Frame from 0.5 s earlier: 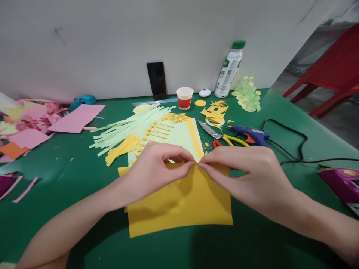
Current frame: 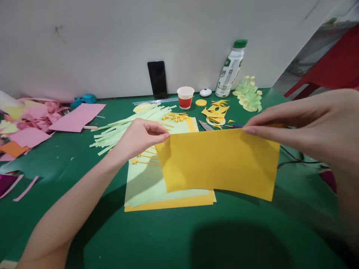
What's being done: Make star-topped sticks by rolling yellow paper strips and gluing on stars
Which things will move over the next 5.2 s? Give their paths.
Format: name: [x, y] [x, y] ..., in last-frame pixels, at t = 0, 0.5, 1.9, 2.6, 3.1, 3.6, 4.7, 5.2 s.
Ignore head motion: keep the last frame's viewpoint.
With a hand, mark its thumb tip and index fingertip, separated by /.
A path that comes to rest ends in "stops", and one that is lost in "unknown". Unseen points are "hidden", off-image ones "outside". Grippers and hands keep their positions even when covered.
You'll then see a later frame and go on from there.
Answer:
yellow paper sheet: [219, 161] [216, 184] [232, 161] [196, 179] [206, 153] [208, 154] [202, 141] [208, 151]
left hand: [171, 136]/[170, 138] [182, 134]/[183, 138] [166, 117]/[174, 126] [193, 164]/[195, 169] [179, 159]/[181, 164] [180, 160]/[183, 166] [167, 153]/[170, 159] [167, 134]/[170, 141]
right hand: [245, 128]/[244, 129] [226, 146]/[229, 150] [252, 123]/[255, 121] [208, 152]/[204, 161] [244, 122]/[241, 126] [249, 133]/[238, 121] [285, 88]/[270, 87] [245, 132]/[237, 138]

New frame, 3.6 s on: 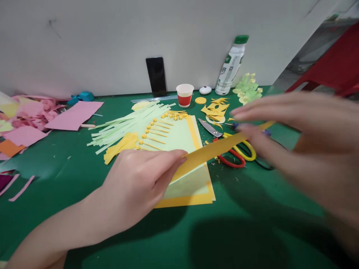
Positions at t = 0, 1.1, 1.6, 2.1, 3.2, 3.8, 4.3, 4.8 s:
yellow paper sheet: [208, 153] [202, 140] [207, 150] [204, 120] [190, 133] [225, 74] [207, 141] [204, 173]
left hand: [178, 159]/[182, 165] [165, 153]/[168, 158] [165, 133]/[168, 140] [172, 119]/[185, 119] [171, 134]/[170, 133] [138, 98]/[154, 104] [178, 110]/[196, 118] [185, 131]/[181, 140]
right hand: [251, 131]/[239, 119] [288, 85]/[272, 83] [247, 130]/[238, 137] [239, 99]/[235, 91] [221, 112]/[212, 109] [284, 89]/[272, 85] [225, 112]/[222, 109] [243, 91]/[235, 89]

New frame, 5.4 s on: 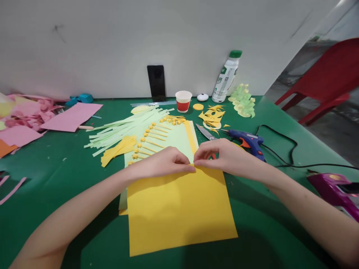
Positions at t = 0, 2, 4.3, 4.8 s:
yellow paper sheet: [181, 208] hidden [210, 190] [208, 187]
left hand: [198, 170]/[176, 170] [171, 138]/[173, 139] [183, 155]/[185, 159] [178, 135]/[179, 140]

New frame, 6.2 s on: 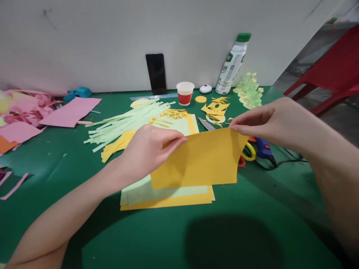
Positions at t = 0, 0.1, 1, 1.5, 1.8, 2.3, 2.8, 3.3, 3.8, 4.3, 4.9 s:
yellow paper sheet: [197, 158] [195, 157] [196, 106] [177, 125] [132, 89] [145, 101] [132, 87] [136, 82] [140, 84] [140, 75] [139, 74]
scissors with red and yellow handles: [242, 149] [242, 149] [242, 149] [242, 149] [223, 140] [230, 134] [240, 138] [238, 164] [234, 163] [237, 163] [242, 162]
left hand: [184, 139]/[182, 149] [183, 138]/[181, 148] [183, 173]/[193, 146] [172, 144]/[175, 143] [143, 117]/[142, 106] [151, 122]/[149, 109] [137, 112]/[138, 111] [136, 111]/[139, 111] [140, 114]/[143, 119] [147, 125]/[146, 122] [146, 127]/[142, 114]
right hand: [232, 129]/[232, 131] [243, 124]/[244, 125] [230, 103]/[225, 107] [224, 118]/[221, 130] [233, 146]/[236, 143] [235, 145]/[228, 134] [238, 164]/[214, 132] [249, 201]/[203, 162] [241, 195]/[202, 160] unknown

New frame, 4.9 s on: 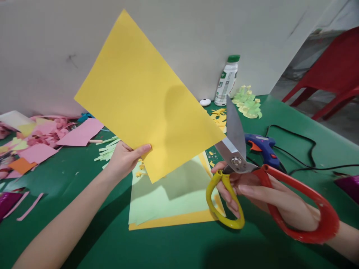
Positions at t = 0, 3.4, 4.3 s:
yellow paper sheet: [146, 101] [215, 180] [207, 178]
scissors with red and yellow handles: [246, 176] [216, 144] [216, 144]
left hand: [153, 145]/[149, 133] [207, 216]/[186, 145] [164, 143]/[168, 144]
right hand: [235, 182]/[213, 170] [211, 139]/[215, 147] [238, 121]/[236, 129]

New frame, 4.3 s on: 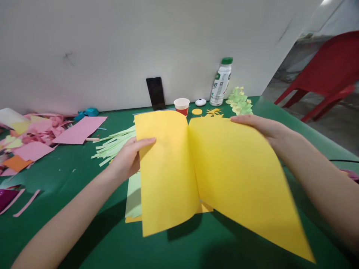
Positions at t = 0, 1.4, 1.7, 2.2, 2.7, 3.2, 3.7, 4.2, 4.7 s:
yellow paper sheet: [199, 172] [187, 180] [187, 182] [184, 192] [185, 197] [184, 195] [184, 194] [183, 191] [183, 182]
right hand: [228, 120]/[226, 127] [226, 148]/[225, 152] [225, 148]/[223, 151] [218, 150]/[222, 156] [220, 151]/[226, 159] [218, 151]/[224, 160] [221, 150]/[227, 158] [226, 148]/[227, 154] [220, 149]/[221, 154]

